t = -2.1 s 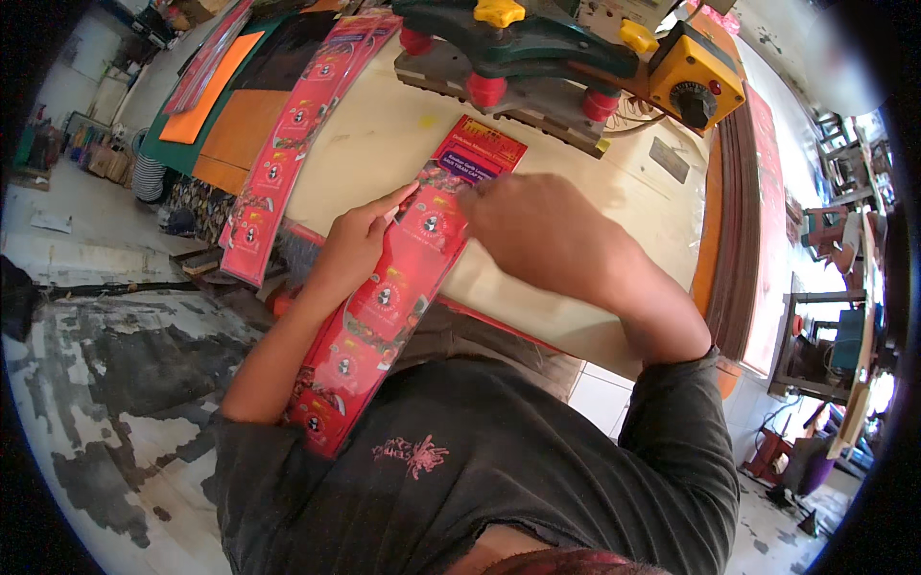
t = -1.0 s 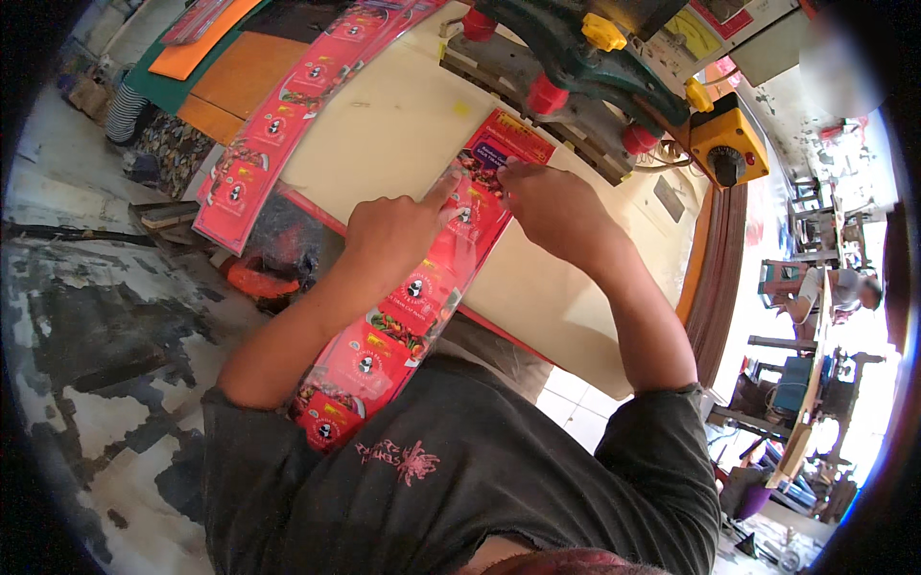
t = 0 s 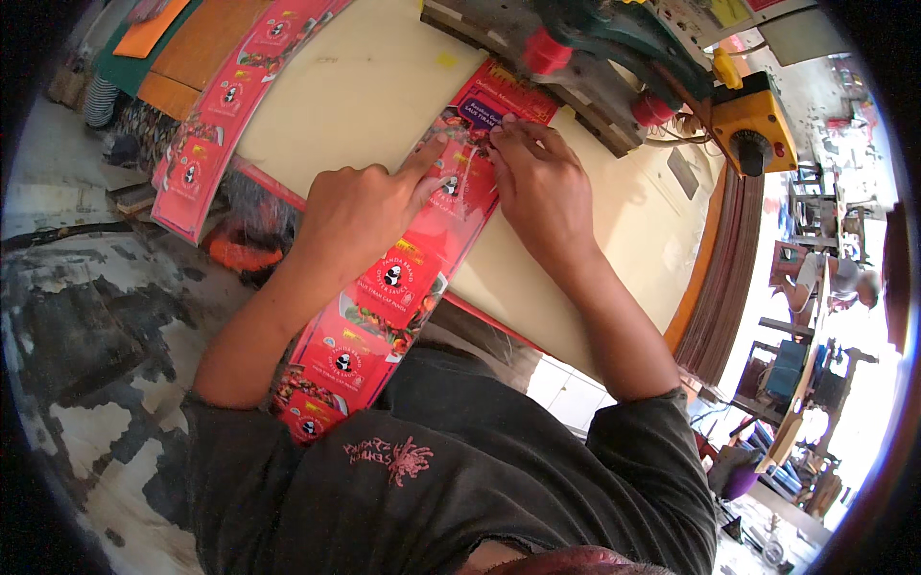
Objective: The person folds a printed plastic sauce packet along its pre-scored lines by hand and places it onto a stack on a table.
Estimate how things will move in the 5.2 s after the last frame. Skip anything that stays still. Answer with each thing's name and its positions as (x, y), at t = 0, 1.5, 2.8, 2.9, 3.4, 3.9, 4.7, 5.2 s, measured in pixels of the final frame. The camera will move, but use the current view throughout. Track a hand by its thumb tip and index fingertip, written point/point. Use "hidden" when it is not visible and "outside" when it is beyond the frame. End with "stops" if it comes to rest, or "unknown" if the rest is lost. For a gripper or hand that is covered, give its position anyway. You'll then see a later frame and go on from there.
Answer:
right hand: (507, 159)/(504, 136) (507, 161)/(507, 138) (477, 187)/(479, 165) stops

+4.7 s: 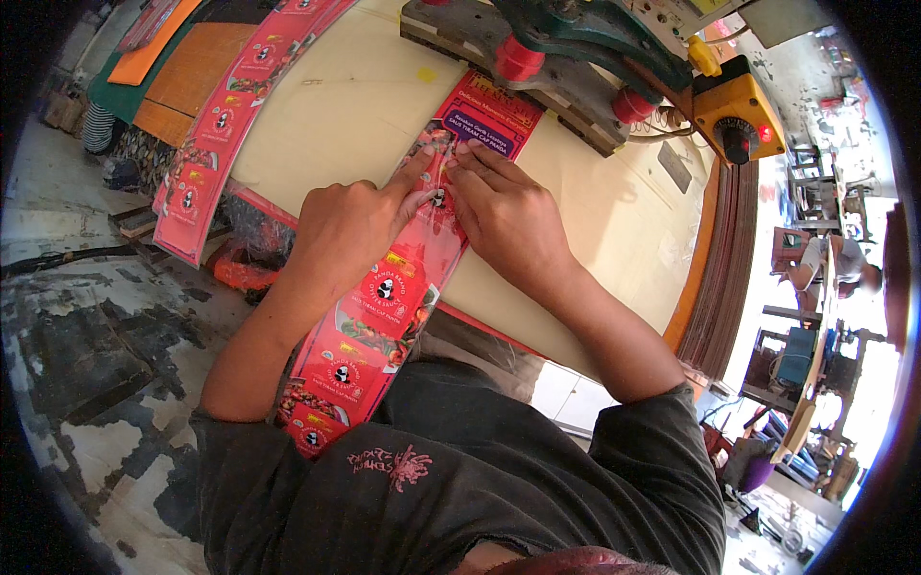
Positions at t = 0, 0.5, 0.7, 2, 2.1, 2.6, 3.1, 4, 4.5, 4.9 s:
long red printed plastic sauce packet strip: (403, 259) (404, 260) (403, 260) (405, 260) (402, 260) (398, 263) (398, 263) (359, 280) (358, 279) (376, 288)
left hand: (426, 198)/(424, 154) (424, 200)/(423, 154) (424, 198)/(421, 156) (421, 199)/(422, 156) (420, 199)/(421, 155) (407, 209)/(423, 162) (396, 231)/(421, 182) (342, 279)/(353, 212) (336, 255)/(350, 208) (455, 191)/(452, 152)
right hand: (466, 195)/(464, 174) (467, 195)/(466, 177) (465, 194)/(466, 175) (463, 193)/(463, 172) (463, 191)/(462, 173) (461, 190)/(471, 180) (461, 195)/(462, 181) (479, 173)/(490, 151) (484, 171)/(487, 169) (480, 159)/(485, 166)

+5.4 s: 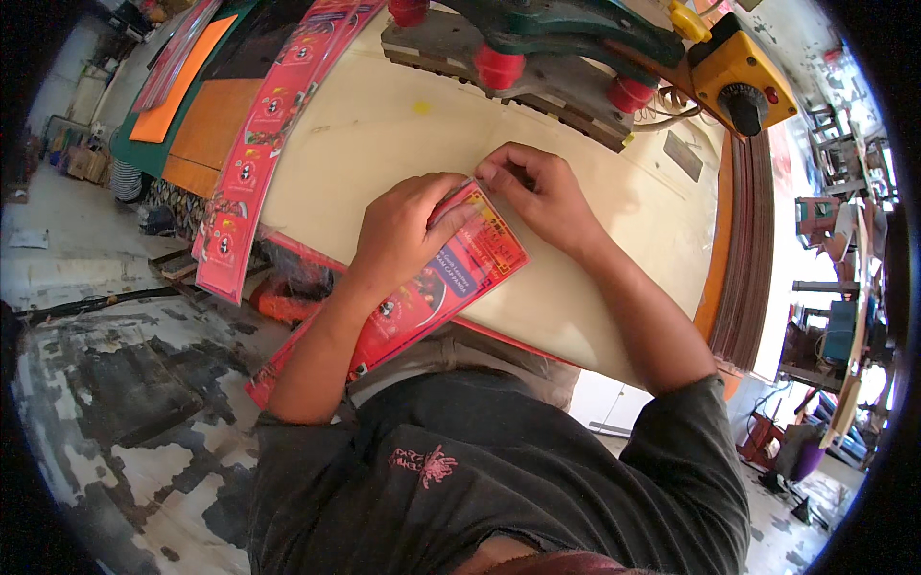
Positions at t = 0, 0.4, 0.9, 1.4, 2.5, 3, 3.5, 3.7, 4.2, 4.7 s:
right hand: (491, 172)/(489, 175) (491, 182)/(493, 185) (488, 183)/(493, 184) (491, 184)/(493, 181) (493, 189)/(496, 182) (497, 188)/(498, 187) (497, 194)/(500, 194) (498, 192)/(501, 193) (504, 202)/(504, 201) (504, 203)/(505, 204)

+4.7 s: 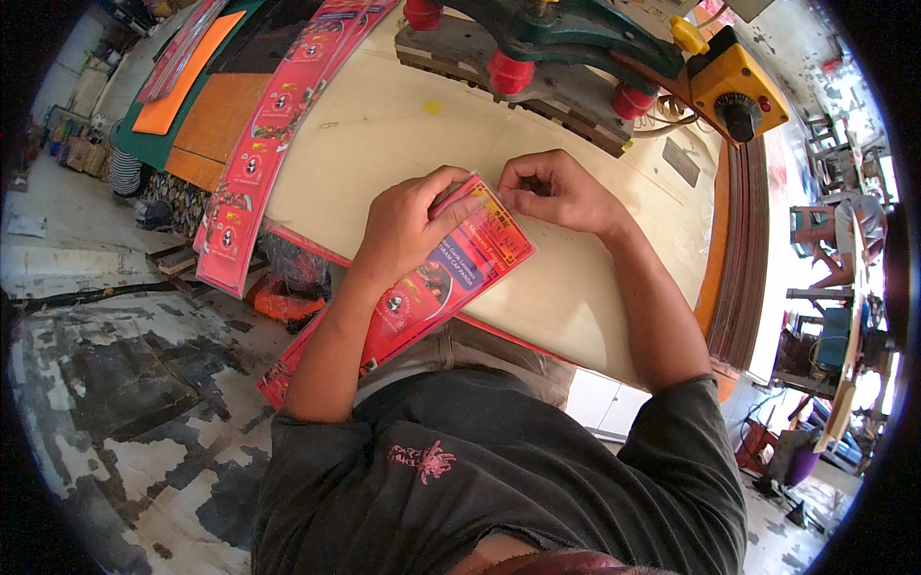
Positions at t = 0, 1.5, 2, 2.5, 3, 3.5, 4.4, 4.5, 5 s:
right hand: (508, 204)/(509, 205) (503, 200)/(514, 190) (507, 180)/(512, 180) (489, 183)/(513, 203) (501, 181)/(522, 204) (517, 156)/(523, 182) (507, 175)/(512, 195) (510, 176)/(521, 195) (524, 169)/(533, 188)

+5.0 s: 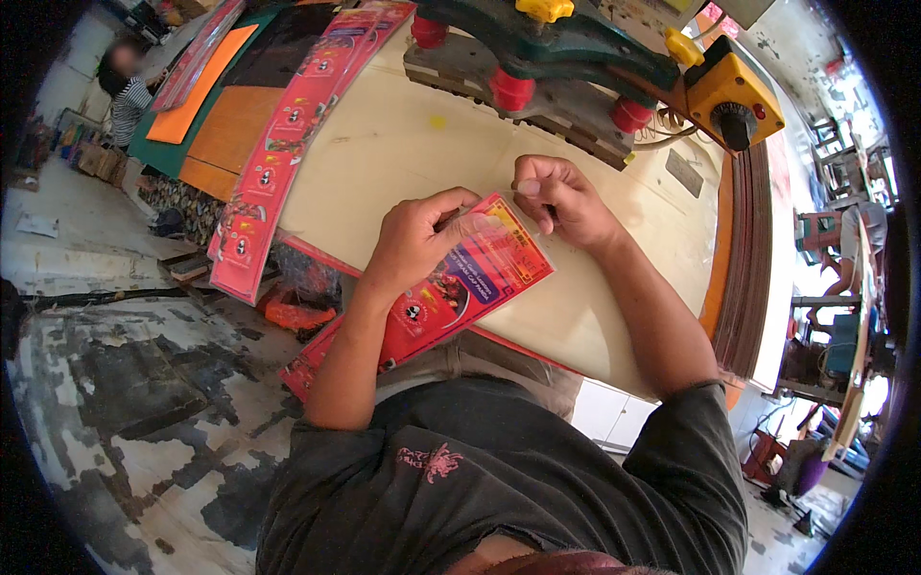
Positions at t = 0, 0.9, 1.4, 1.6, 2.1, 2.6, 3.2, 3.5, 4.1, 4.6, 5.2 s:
long red printed plastic sauce packet strip: (417, 310) (424, 300) (403, 301) (380, 294) (384, 291) (383, 295) (382, 296) (382, 296) (384, 297) (383, 300) (383, 310)
left hand: (479, 218)/(472, 210) (470, 198)/(465, 201) (431, 194)/(426, 194) (394, 188)/(394, 192) (400, 195)/(396, 198) (405, 197)/(401, 159) (407, 193)/(410, 163) (407, 193)/(408, 165) (407, 191)/(401, 158) (408, 198)/(404, 165) (438, 209)/(436, 169)
right hand: (529, 183)/(538, 202) (529, 166)/(535, 176) (520, 165)/(530, 179) (518, 163)/(527, 176) (521, 169)/(526, 179) (489, 204)/(475, 198) (480, 223)/(461, 201) (484, 218)/(472, 214) (482, 220)/(459, 193) (477, 222)/(455, 193) (476, 211)/(475, 209)

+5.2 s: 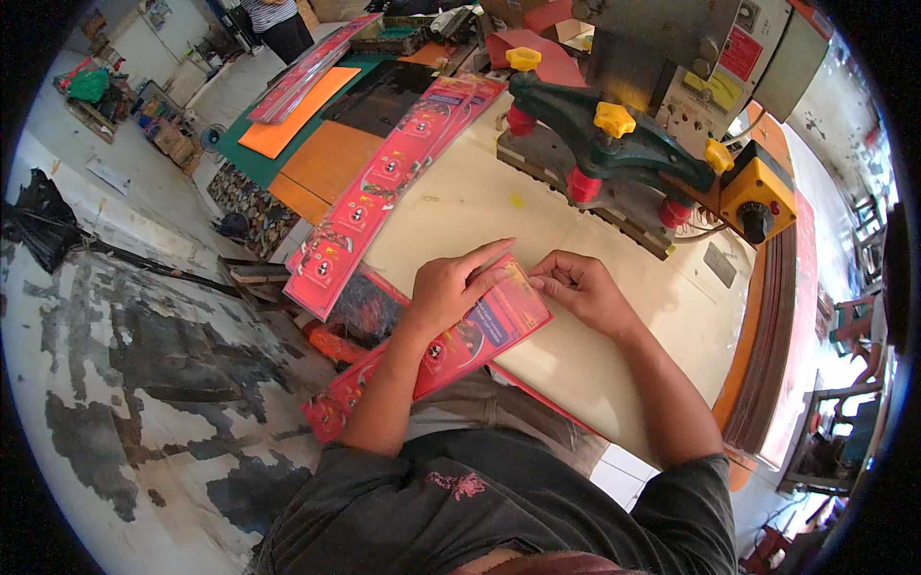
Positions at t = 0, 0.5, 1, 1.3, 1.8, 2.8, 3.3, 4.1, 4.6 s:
left hand: (506, 274)/(509, 240) (511, 270)/(505, 248) (504, 263)/(496, 254) (502, 259)/(494, 253) (500, 259)/(492, 254) (484, 246)/(477, 253) (488, 246)/(479, 254) stops
right hand: (537, 282)/(536, 280) (547, 272)/(549, 277) (543, 274)/(544, 278) (538, 288)/(543, 294) (556, 257)/(551, 275) (571, 254)/(560, 275) (579, 245)/(569, 266) (563, 259)/(548, 259) (549, 288)/(547, 295)

